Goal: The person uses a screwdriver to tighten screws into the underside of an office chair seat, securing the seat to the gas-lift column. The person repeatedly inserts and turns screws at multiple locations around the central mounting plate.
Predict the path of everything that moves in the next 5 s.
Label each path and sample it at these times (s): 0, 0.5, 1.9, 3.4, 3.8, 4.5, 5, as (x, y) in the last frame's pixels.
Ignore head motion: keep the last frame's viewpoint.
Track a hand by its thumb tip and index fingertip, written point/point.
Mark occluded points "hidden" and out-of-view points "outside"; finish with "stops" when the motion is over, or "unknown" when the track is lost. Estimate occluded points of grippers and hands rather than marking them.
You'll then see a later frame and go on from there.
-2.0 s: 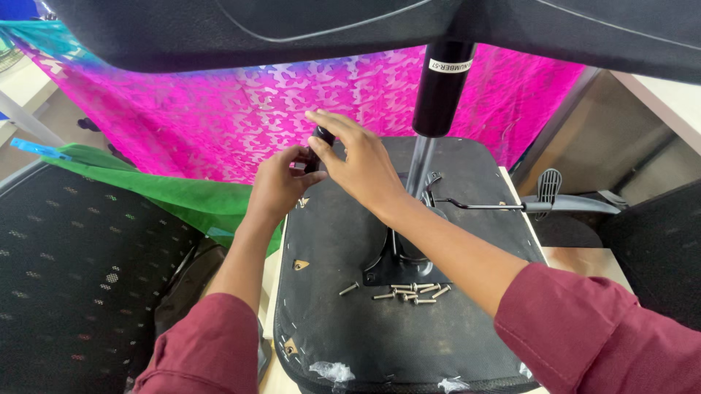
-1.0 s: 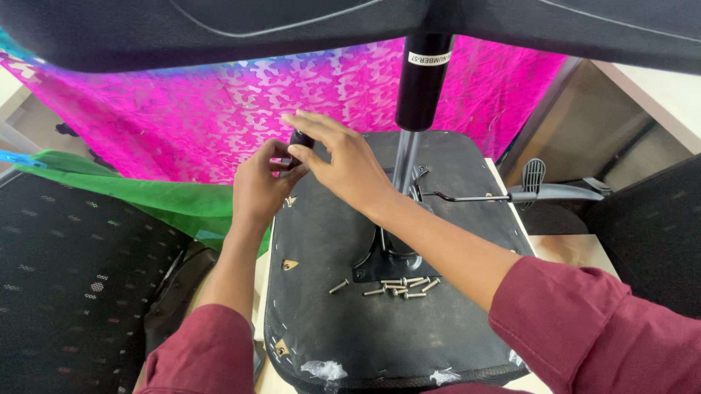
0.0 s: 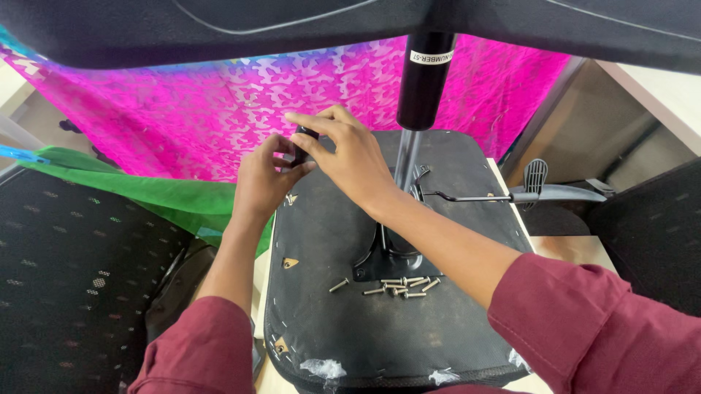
left hand: (311, 168)/(290, 154) (310, 167)/(288, 150) (315, 162)/(303, 137) (306, 168)/(302, 148) (308, 171)/(291, 150) (312, 163)/(302, 155) (311, 167)/(299, 153)
right hand: (303, 146)/(297, 122) (307, 145)/(300, 120) (304, 133)/(293, 102) (303, 129)/(291, 95) (303, 132)/(293, 100) (307, 130)/(299, 93) (296, 133)/(297, 96)

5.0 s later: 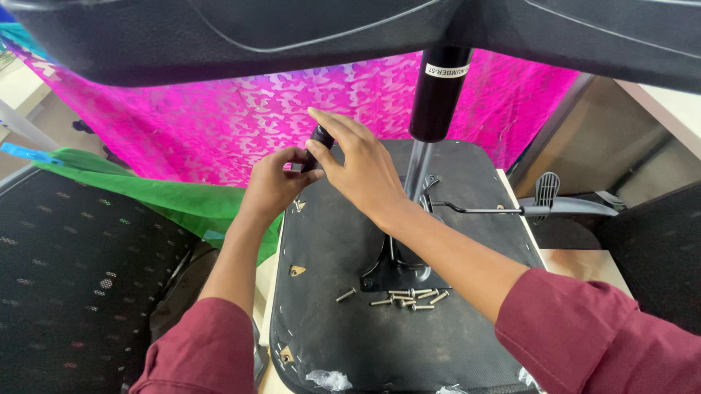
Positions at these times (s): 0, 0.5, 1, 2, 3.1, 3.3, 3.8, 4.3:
black-handled screwdriver: (313, 154) (311, 157) (310, 155) (324, 151) (391, 187) stops
left hand: (320, 175)/(308, 160) (322, 180)/(307, 164) (310, 192)/(299, 169) (306, 201)/(291, 203) (303, 208)/(297, 203) (303, 205)/(290, 208) (301, 208)/(298, 199) (301, 205)/(293, 204)
right hand: (308, 141)/(309, 105) (314, 144)/(307, 116) (305, 144)/(306, 109) (328, 143)/(324, 111) (418, 180)/(427, 153) (416, 180)/(425, 153) (413, 180)/(419, 156) (412, 179)/(418, 155)

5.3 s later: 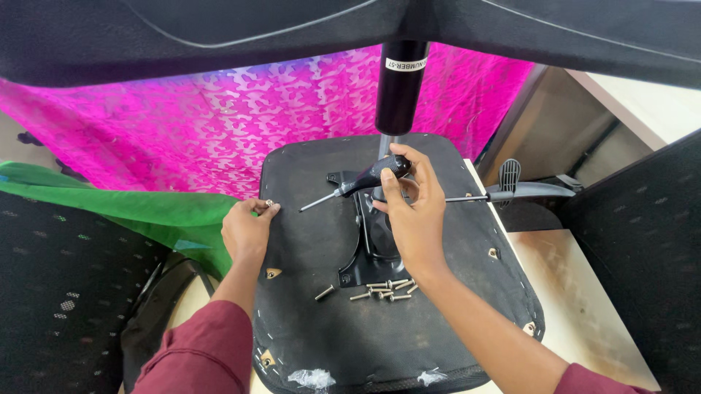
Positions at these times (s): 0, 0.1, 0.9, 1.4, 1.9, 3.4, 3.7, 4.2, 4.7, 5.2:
black-handled screwdriver: (363, 182) (364, 181) (362, 182) (363, 182) (379, 170) (464, 261) (473, 257) (472, 244) stops
silver screw: (269, 204) (269, 203) (270, 205) (266, 202) (310, 228) hidden hidden (437, 257) (434, 256) (441, 254)
left hand: (276, 208)/(266, 208) (276, 207)/(266, 209) (279, 209)/(271, 199) (273, 202)/(262, 208) (314, 231)/(307, 228) (404, 307)/(390, 299) (413, 289)/(406, 283) (440, 257)/(438, 251) (433, 257)/(435, 250) (439, 254)/(442, 247)
right hand: (383, 174)/(389, 151) (383, 175)/(389, 150) (384, 174)/(388, 150) (382, 174)/(388, 150) (424, 160)/(430, 147) (504, 250)/(490, 243) (511, 252)/(493, 242) (513, 247)/(499, 244) stops

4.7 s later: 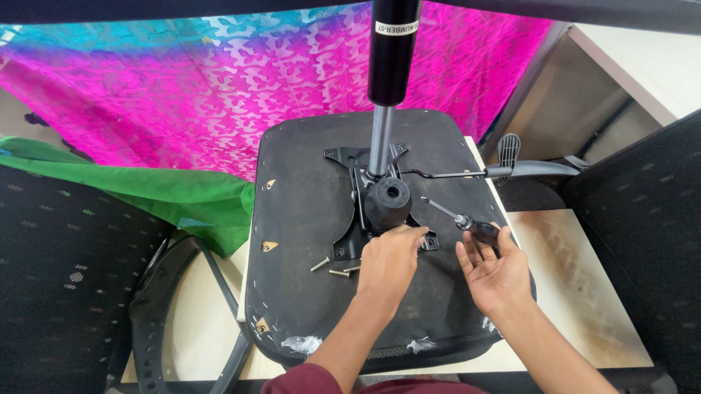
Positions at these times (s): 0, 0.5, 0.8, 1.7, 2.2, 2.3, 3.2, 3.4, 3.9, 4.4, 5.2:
black-handled screwdriver: (469, 224) (467, 225) (465, 224) (497, 220) (505, 214) (498, 214) (480, 205) (477, 205) (474, 201) (463, 202) (455, 203)
silver screw: (424, 238) (432, 235) hidden hidden (439, 244) (438, 245) (435, 239) stops
left hand: (423, 238)/(426, 231) (430, 235)/(433, 229) (434, 242)/(434, 234) stops
right hand: (509, 228)/(490, 227) (507, 228)/(490, 230) (506, 227)/(489, 229) (565, 197)/(560, 185) (547, 186)/(557, 171) (531, 186)/(544, 171) (496, 179)/(513, 161) (491, 181)/(509, 159) (497, 181)/(508, 149) (478, 170)/(483, 144) (458, 173)/(466, 151)

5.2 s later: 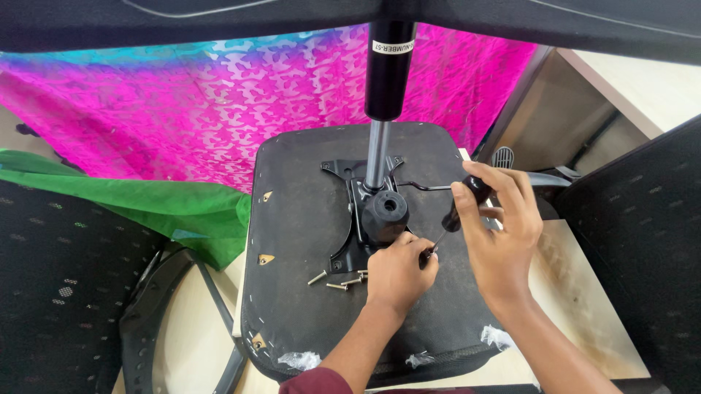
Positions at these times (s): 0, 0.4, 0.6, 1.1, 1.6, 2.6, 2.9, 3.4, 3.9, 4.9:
right hand: (459, 186)/(466, 164) (458, 186)/(472, 167) (485, 190)/(482, 161) (462, 183)/(474, 166) (482, 190)/(480, 160) (481, 196)/(478, 160) (482, 191)/(473, 160) (455, 188)/(465, 165) (472, 195)/(466, 166) (473, 188)/(469, 161)

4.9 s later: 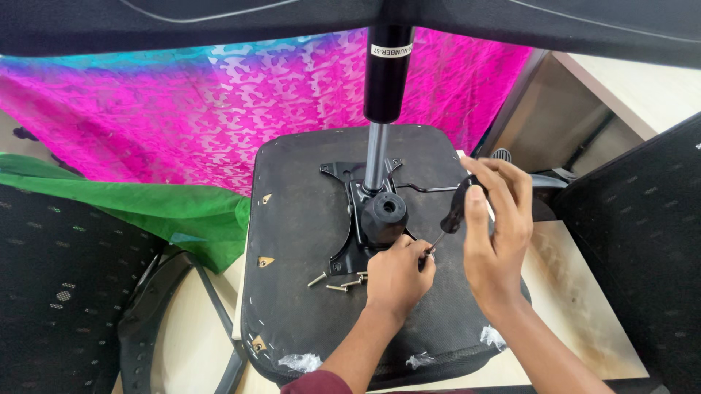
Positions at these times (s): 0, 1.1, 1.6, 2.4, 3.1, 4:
right hand: (472, 190)/(468, 164) (462, 184)/(461, 163) (457, 184)/(458, 165) (468, 191)/(465, 167) (446, 185)/(456, 167) (462, 187)/(464, 163)

